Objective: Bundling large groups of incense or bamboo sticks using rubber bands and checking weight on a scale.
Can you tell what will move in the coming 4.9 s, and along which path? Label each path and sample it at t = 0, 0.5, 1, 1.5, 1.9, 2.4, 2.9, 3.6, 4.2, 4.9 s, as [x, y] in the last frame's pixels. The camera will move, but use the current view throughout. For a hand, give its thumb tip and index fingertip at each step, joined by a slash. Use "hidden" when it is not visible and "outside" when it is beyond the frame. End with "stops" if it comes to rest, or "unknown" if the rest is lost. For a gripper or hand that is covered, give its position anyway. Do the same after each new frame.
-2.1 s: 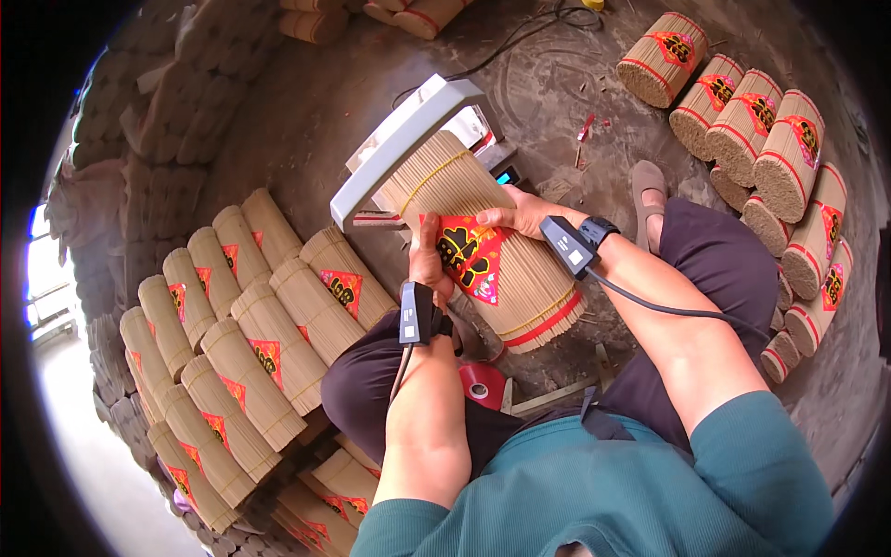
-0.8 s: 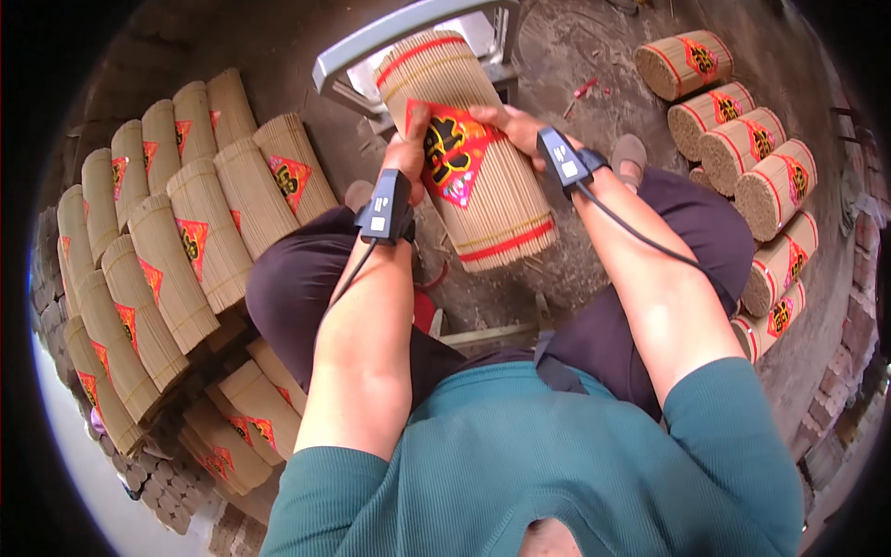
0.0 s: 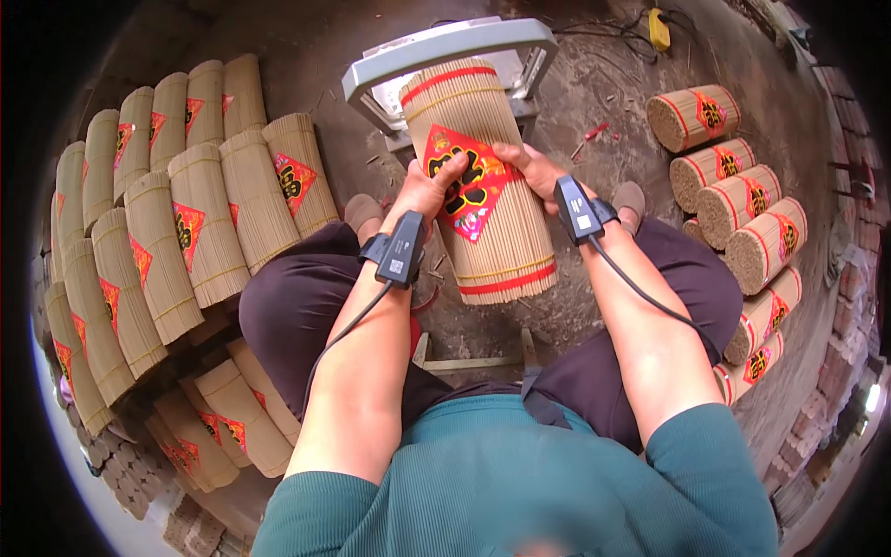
incense stick bundle with red label: [477, 181] [478, 182] [504, 231] [445, 226] [447, 252] [412, 241] [487, 230] [518, 197] [516, 215] [527, 179]
left hand: [464, 155]/[463, 154] [463, 153]/[463, 153] [457, 187]/[510, 204] [413, 238]/[542, 210] [442, 290]/[587, 237] [368, 246]/[524, 206] [338, 241]/[512, 197] [379, 210]/[509, 135] [381, 237]/[526, 157] [410, 170]/[516, 156]
right hand: [497, 145]/[476, 148] [499, 142]/[479, 146] [616, 205]/[568, 200] [611, 468]/[632, 395] [525, 490]/[568, 441] [509, 494]/[538, 459] [540, 497]/outside [521, 486]/[471, 547] [533, 463]/[463, 512] [456, 422]/[433, 403]

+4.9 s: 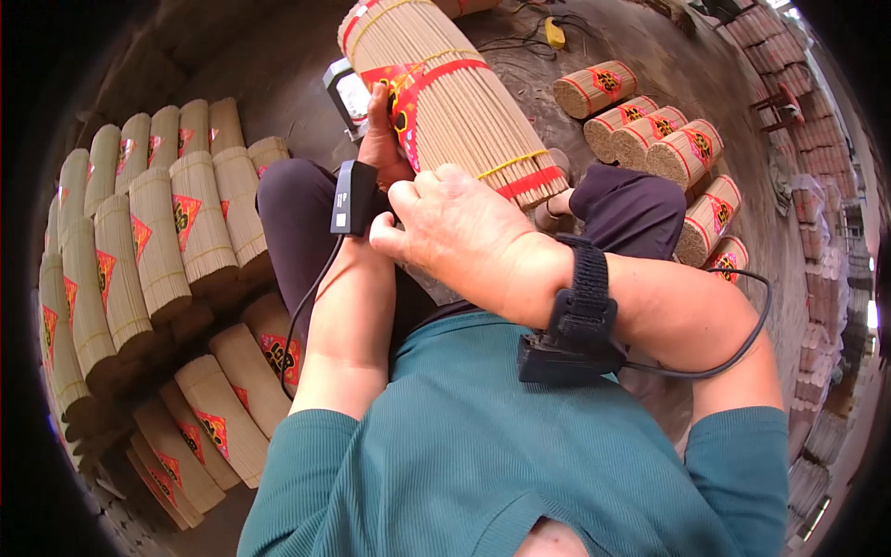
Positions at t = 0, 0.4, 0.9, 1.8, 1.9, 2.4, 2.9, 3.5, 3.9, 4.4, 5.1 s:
incense stick bundle with red label: [448, 100] [418, 102] [374, 126] [419, 119] [444, 112] [576, 71] [614, 85] [627, 95] stops
left hand: [376, 82]/[437, 81] [354, 84]/[434, 67] [362, 83]/[451, 64] [435, 72]/[482, 91] [448, 56]/[487, 78] [551, 11]/[540, 24] [487, 101]/[474, 106] [472, 104]/[460, 116] [266, 88]/[273, 88] [190, 406]/[193, 407] [207, 420]/[224, 429]
right hand: [421, 240]/[400, 225] [474, 227]/[458, 163] [481, 241]/[508, 170] [593, 132]/[556, 110] [598, 78]/[553, 91] [633, 55]/[598, 56] [644, 70]/[633, 80] [644, 74]/[662, 87] [653, 91]/[644, 85] [497, 64]/[464, 57] [225, 388]/[245, 370]

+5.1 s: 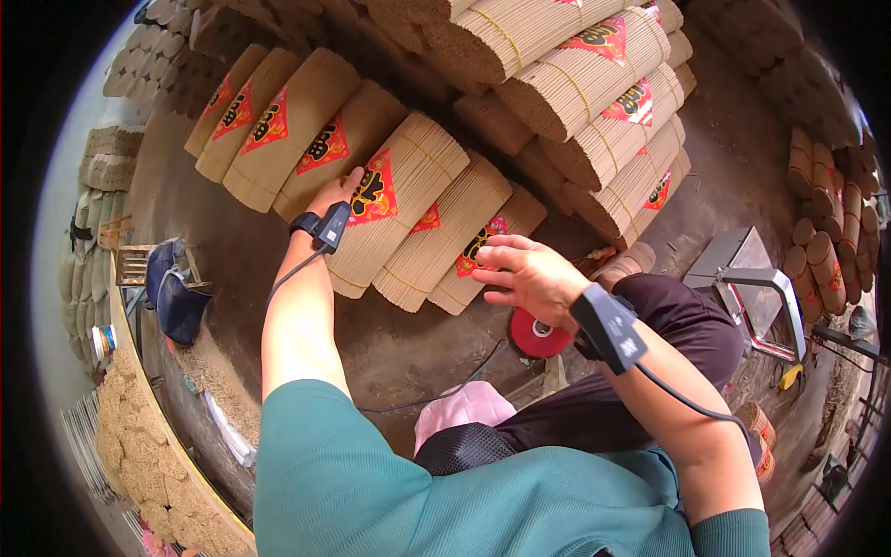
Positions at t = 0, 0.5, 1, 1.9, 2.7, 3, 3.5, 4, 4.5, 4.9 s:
incense stick bundle with red label: [390, 203] [419, 233] [434, 222] [766, 416] [673, 429] [657, 409] [664, 426] [662, 431] [684, 440] [761, 456]
left hand: [362, 167]/[352, 186] [385, 211]/[361, 193] [356, 235]/[366, 192] [857, 386]/[830, 377] [657, 404]/[701, 390] [669, 390]/[693, 382] [690, 385]/[680, 403] [688, 386]/[679, 407] [717, 403]/[704, 410] [789, 413]/[768, 441]
right hand: [482, 252]/[487, 245] [435, 233]/[461, 241] [489, 200]/[447, 199] [843, 431]/[838, 393] [681, 442]/[688, 424] [664, 436]/[689, 419] [701, 429]/[691, 416] [701, 429]/[689, 417] [717, 453]/[711, 435] [743, 517]/[775, 493]

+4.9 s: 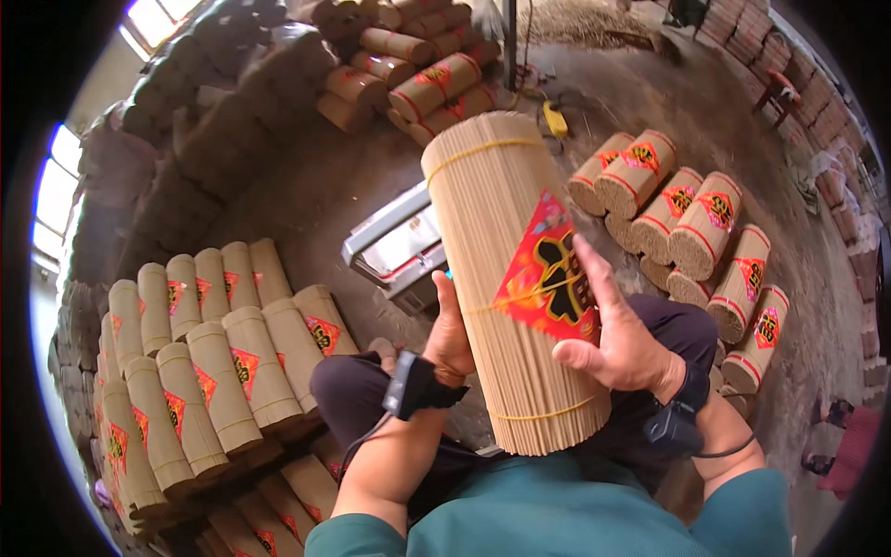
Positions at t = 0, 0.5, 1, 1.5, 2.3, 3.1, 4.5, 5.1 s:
incense stick bundle with red label: [515, 285] hidden hidden hidden [455, 320] [453, 331] [445, 304] [446, 304]
right hand: [561, 359]/[580, 242] [421, 408]/[385, 271] [374, 441]/[304, 324] [405, 406]/[347, 272] [530, 262]/[476, 276] [478, 304]/[455, 303] [455, 272]/[446, 281] [463, 282]/[456, 300]

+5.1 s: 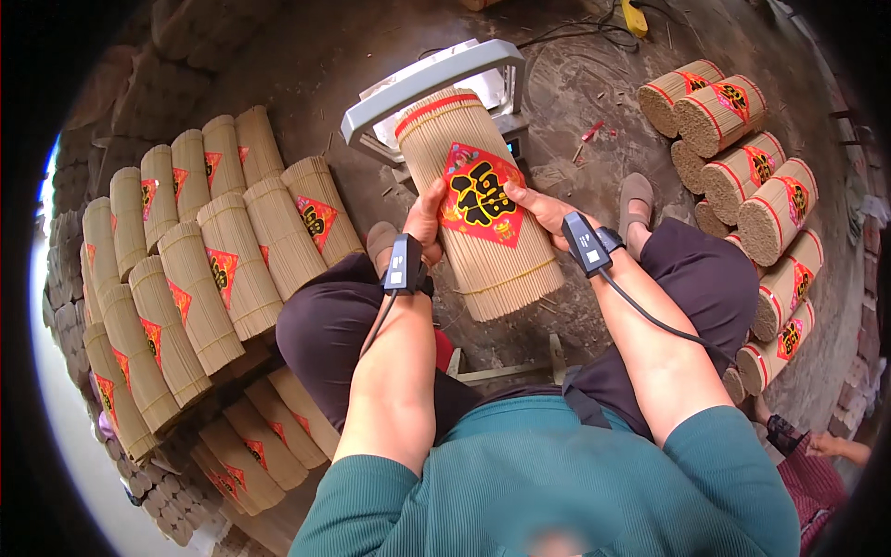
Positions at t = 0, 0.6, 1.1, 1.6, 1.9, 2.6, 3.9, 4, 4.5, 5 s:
incense stick bundle with red label: [477, 205] [484, 199] [483, 199] [479, 199] [455, 144] [450, 130] stops
left hand: [441, 179]/[464, 179] [467, 222]/[482, 209] [475, 221]/[484, 205] [472, 219]/[476, 205] [445, 165]/[457, 163] [432, 146]/[448, 147] [451, 166]/[455, 164] [467, 181]/[461, 166] [456, 174]/[451, 159] [459, 173]/[449, 159]
right hand: [507, 184]/[489, 198] [503, 210]/[498, 188] [498, 215]/[499, 187] [496, 213]/[500, 184] [467, 157]/[479, 140] [458, 137]/[478, 127] [483, 164]/[507, 137] [483, 177]/[509, 137] [482, 158]/[484, 135] [486, 155]/[480, 133]

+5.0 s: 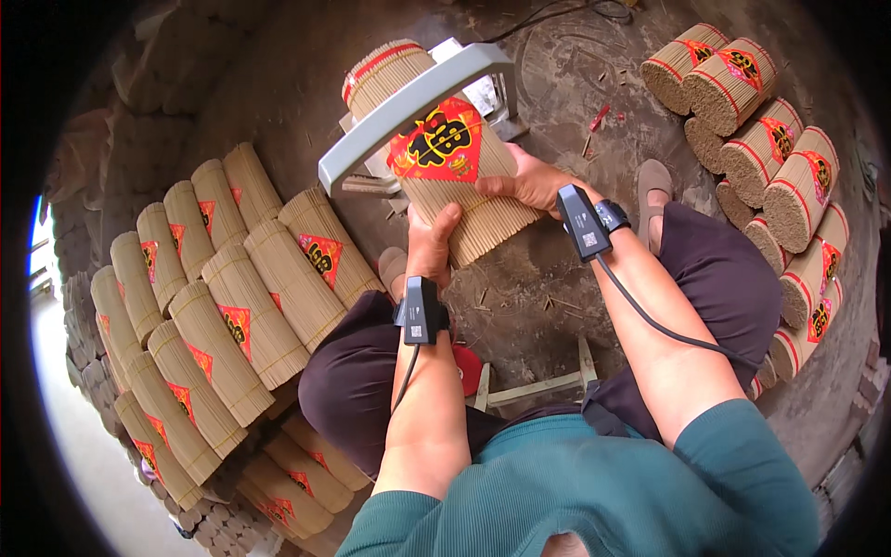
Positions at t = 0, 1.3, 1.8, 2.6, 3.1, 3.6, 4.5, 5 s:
incense stick bundle with red label: [439, 148] [690, 314] [865, 333] [688, 499] [535, 329] [519, 297] [477, 228] [486, 223]
left hand: [458, 204]/[446, 181] [555, 470]/[566, 322] [633, 501]/[650, 351] outside/[769, 277] [371, 326]/[478, 260] [469, 268]/[487, 235] [431, 199]/[449, 197] [439, 191]/[459, 189]
right hand: [484, 185]/[476, 147] [793, 293]/[700, 255] [830, 457]/[828, 375] [655, 515]/[647, 445] [614, 323]/[519, 288] [566, 289]/[520, 258] [500, 205]/[473, 196] [501, 196]/[478, 195]

